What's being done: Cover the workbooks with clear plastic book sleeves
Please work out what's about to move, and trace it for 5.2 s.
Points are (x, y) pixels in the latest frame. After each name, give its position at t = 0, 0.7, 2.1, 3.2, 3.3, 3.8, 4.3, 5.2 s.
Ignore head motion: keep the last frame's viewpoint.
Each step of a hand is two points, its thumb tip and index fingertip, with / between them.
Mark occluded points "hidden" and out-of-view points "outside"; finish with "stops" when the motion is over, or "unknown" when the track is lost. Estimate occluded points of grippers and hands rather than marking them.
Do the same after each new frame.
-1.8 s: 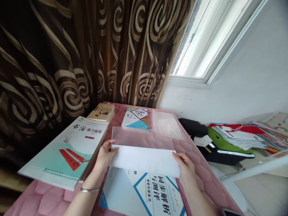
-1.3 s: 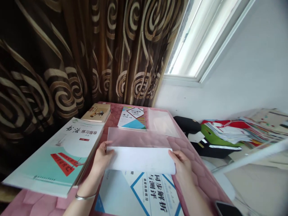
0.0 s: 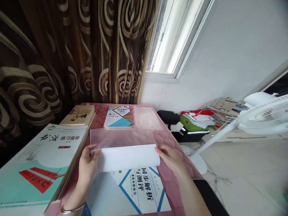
blue and white Chinese workbook: (127, 178) (128, 174) (133, 177) (133, 181) (132, 181) (131, 181) (129, 177) (128, 182)
clear plastic book sleeve: (122, 138) (122, 137) (127, 139) (126, 138) (126, 139) (125, 139) (130, 138) (126, 148)
left hand: (100, 148)/(96, 146) (100, 148)/(94, 143) (106, 146)/(107, 138) (148, 153)/(152, 149) (147, 151)/(151, 148) (144, 152)/(148, 148) (88, 152)/(89, 155) (94, 158)/(95, 163)
right hand: (155, 148)/(158, 153) (155, 147)/(155, 149) (157, 147)/(157, 149) (157, 149)/(163, 143) (158, 150)/(162, 143) (156, 151)/(155, 154) (156, 150)/(155, 152) (150, 153)/(151, 157)

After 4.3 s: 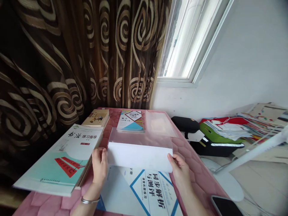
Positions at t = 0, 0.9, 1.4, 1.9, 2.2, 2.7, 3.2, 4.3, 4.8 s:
blue and white Chinese workbook: (140, 177) (139, 183) (138, 181) (137, 179) (137, 179) (138, 178) stops
clear plastic book sleeve: (141, 140) (137, 150) (136, 149) (135, 147) (136, 148) (136, 147) (136, 148) stops
left hand: (104, 149)/(105, 151) (108, 155)/(109, 161) (108, 155)/(110, 160) (109, 154)/(110, 161) (110, 153)/(111, 160) (109, 154)/(111, 160) (109, 155)/(110, 162) (110, 153)/(111, 159) (110, 153)/(111, 159)
right hand: (167, 155)/(167, 158) (161, 158)/(163, 163) (163, 156)/(163, 162) (163, 156)/(165, 165) (163, 156)/(164, 165) (163, 155)/(163, 162) (164, 156)/(164, 163) (162, 157)/(166, 167) (163, 156)/(164, 165)

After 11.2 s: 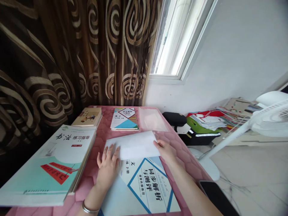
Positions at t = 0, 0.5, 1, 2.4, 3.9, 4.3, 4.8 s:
blue and white Chinese workbook: (136, 169) (134, 166) (131, 168) (133, 168) (136, 158) (157, 163) (147, 165)
clear plastic book sleeve: (131, 143) (130, 141) (129, 140) (132, 140) (137, 128) (160, 121) (144, 132)
left hand: (116, 158)/(119, 148) (142, 205)/(147, 191) (145, 208)/(146, 200) (110, 155)/(109, 141) (112, 146)/(105, 137) (119, 154)/(119, 149) (113, 192)/(121, 189)

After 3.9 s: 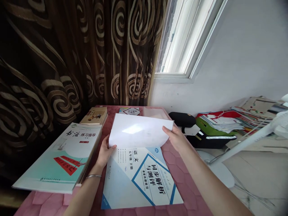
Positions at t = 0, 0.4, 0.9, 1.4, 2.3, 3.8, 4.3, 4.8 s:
blue and white Chinese workbook: (140, 156) (159, 161) (149, 163) (138, 169) (137, 165) stops
clear plastic book sleeve: (141, 127) (161, 119) (148, 131) (135, 146) stops
left hand: (116, 144)/(110, 135) (123, 151)/(123, 146) (117, 185)/(124, 184) (117, 177)/(120, 165) (120, 162)/(116, 151) (128, 140)/(126, 133) (139, 143)/(136, 134) (122, 145)/(117, 139)
right hand: (163, 127)/(160, 126) (192, 110)/(192, 108) (168, 114)/(169, 115) (151, 137)/(152, 136) (147, 150)/(149, 142) (145, 140)/(150, 134) (131, 138)/(132, 133) (147, 140)/(151, 134)

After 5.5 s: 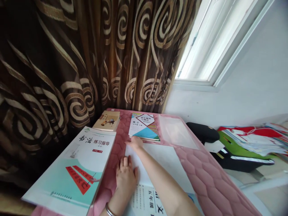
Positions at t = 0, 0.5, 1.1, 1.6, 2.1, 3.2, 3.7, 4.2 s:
clear plastic book sleeve: (155, 160) (154, 160) (155, 160) (154, 159) (153, 159) (148, 157) (148, 157) hidden
right hand: (125, 142)/(131, 141) (125, 152)/(130, 150) (125, 152)/(130, 150) (130, 150)/(129, 144) (172, 162)/(167, 160) (175, 158)/(178, 155) (173, 148)/(177, 152) unknown

